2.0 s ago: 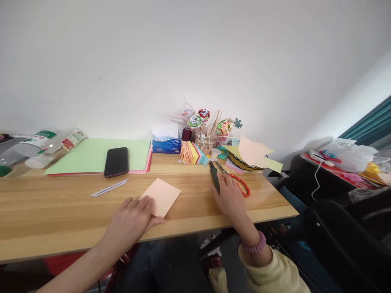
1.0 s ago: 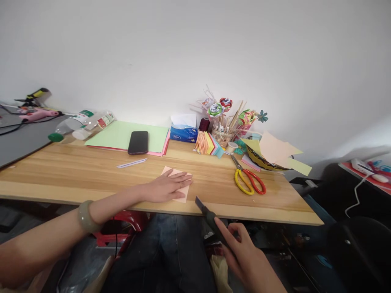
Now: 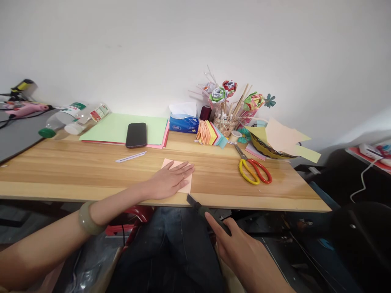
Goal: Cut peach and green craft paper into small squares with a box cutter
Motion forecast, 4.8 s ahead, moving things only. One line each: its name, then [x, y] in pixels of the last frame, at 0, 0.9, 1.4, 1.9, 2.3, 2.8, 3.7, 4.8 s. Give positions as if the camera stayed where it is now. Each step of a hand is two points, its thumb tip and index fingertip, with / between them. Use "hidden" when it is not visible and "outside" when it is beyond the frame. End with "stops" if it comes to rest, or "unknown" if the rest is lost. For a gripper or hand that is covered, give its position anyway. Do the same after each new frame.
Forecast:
dark green box cutter: [208, 216] [202, 215] [202, 198] [203, 193] [201, 187] [200, 179] [219, 167] [209, 210]
right hand: [227, 238]/[207, 214] [217, 238]/[203, 212] [211, 214]/[202, 194] [211, 208]/[202, 189] [209, 202]/[201, 182] [205, 192]/[199, 174] [221, 174]/[221, 160] [221, 227]/[207, 206]

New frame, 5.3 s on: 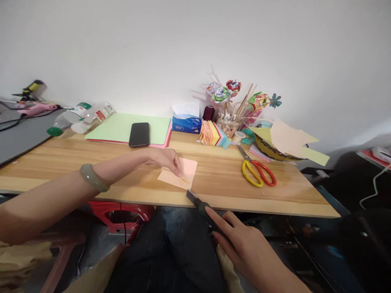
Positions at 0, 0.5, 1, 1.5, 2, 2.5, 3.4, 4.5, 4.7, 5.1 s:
dark green box cutter: [207, 212] [207, 212] [206, 212] [207, 210] [207, 210] [207, 210] [207, 200] [205, 182] [205, 179] [207, 173]
left hand: [181, 178]/[181, 176] [181, 181]/[183, 178] [180, 180]/[183, 178] [195, 175]/[201, 163] [196, 179]/[200, 163] [195, 179]/[199, 163] [192, 174]/[197, 161] [193, 173]/[193, 159] stops
right hand: [219, 230]/[205, 207] [219, 232]/[206, 208] [218, 231]/[205, 207] [218, 228]/[206, 204] [218, 228]/[206, 205] [217, 228]/[206, 205] [212, 215]/[205, 194] [209, 194]/[203, 177] [208, 190]/[202, 174] [209, 183]/[205, 168]

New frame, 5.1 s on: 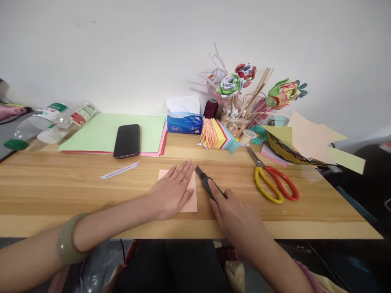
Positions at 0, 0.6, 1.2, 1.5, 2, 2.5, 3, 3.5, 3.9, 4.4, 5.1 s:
dark green box cutter: [211, 188] [236, 214] [223, 245] [222, 244] [220, 238] [216, 231] [218, 226] [218, 222] stops
folded peach paper: [178, 190] [179, 189] [178, 189] [178, 189] [174, 183] [176, 182] stops
peach paper square: hidden hidden hidden hidden hidden hidden hidden [177, 164] [175, 141] [180, 147] [180, 147]
left hand: [193, 190]/[193, 169] [182, 217]/[190, 184] [185, 204]/[189, 186] [185, 200]/[189, 187] [175, 180]/[181, 171] [170, 178]/[189, 178] [171, 180]/[186, 179] [175, 172]/[176, 171] [172, 135]/[180, 133] [192, 183]/[196, 168] [193, 184]/[197, 168]
right hand: [215, 202]/[209, 182] [241, 226]/[231, 199] [238, 273]/[218, 241] [234, 269]/[215, 237] [236, 266]/[215, 231] [232, 254]/[211, 225] [230, 246]/[215, 218] [234, 246]/[215, 214] [232, 244]/[217, 215] stops

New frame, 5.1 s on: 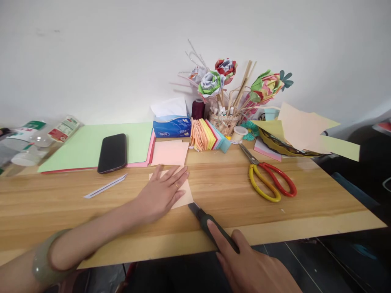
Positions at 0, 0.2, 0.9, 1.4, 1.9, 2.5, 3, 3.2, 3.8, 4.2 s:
dark green box cutter: [214, 229] [213, 227] [213, 216] [210, 205] [204, 189] [219, 172] [231, 183] stops
folded peach paper: [170, 190] [170, 190] [170, 190] [170, 190] [170, 190] [170, 193] [171, 191] [170, 193] [195, 230] [190, 228]
right hand: [229, 251]/[211, 222] [228, 250]/[209, 220] [230, 240]/[205, 207] [217, 221]/[202, 196] [208, 201]/[199, 182] [220, 183]/[213, 169] [190, 209]/[184, 212] [188, 212]/[189, 218] [226, 257]/[212, 251] [219, 242]/[204, 234]

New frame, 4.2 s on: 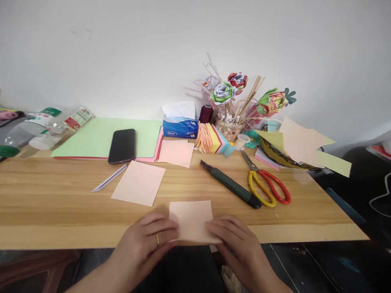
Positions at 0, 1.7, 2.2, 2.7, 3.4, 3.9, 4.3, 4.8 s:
folded peach paper: [192, 222] hidden hidden [187, 217] stops

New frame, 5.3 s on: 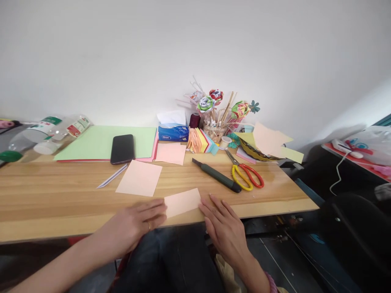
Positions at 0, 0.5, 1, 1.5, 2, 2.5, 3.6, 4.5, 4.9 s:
dark green box cutter: [217, 176] [212, 172] [215, 178] [212, 221] [213, 219] [214, 206] [218, 206] [216, 203] [214, 199]
folded peach paper: [182, 203] [181, 188] [180, 186] [181, 187] [182, 187] [185, 183] stops
left hand: [149, 218]/[166, 220] [180, 201]/[188, 192] [184, 184]/[191, 181] [184, 187]/[193, 179] [184, 189]/[193, 179] [190, 188]/[190, 173] stops
right hand: [208, 215]/[199, 204] [213, 183]/[213, 170] [224, 191]/[218, 176] [241, 245]/[212, 219] [241, 244]/[213, 216] [231, 221]/[217, 202] [231, 218]/[218, 201] [232, 216]/[215, 198] [231, 213]/[213, 195]

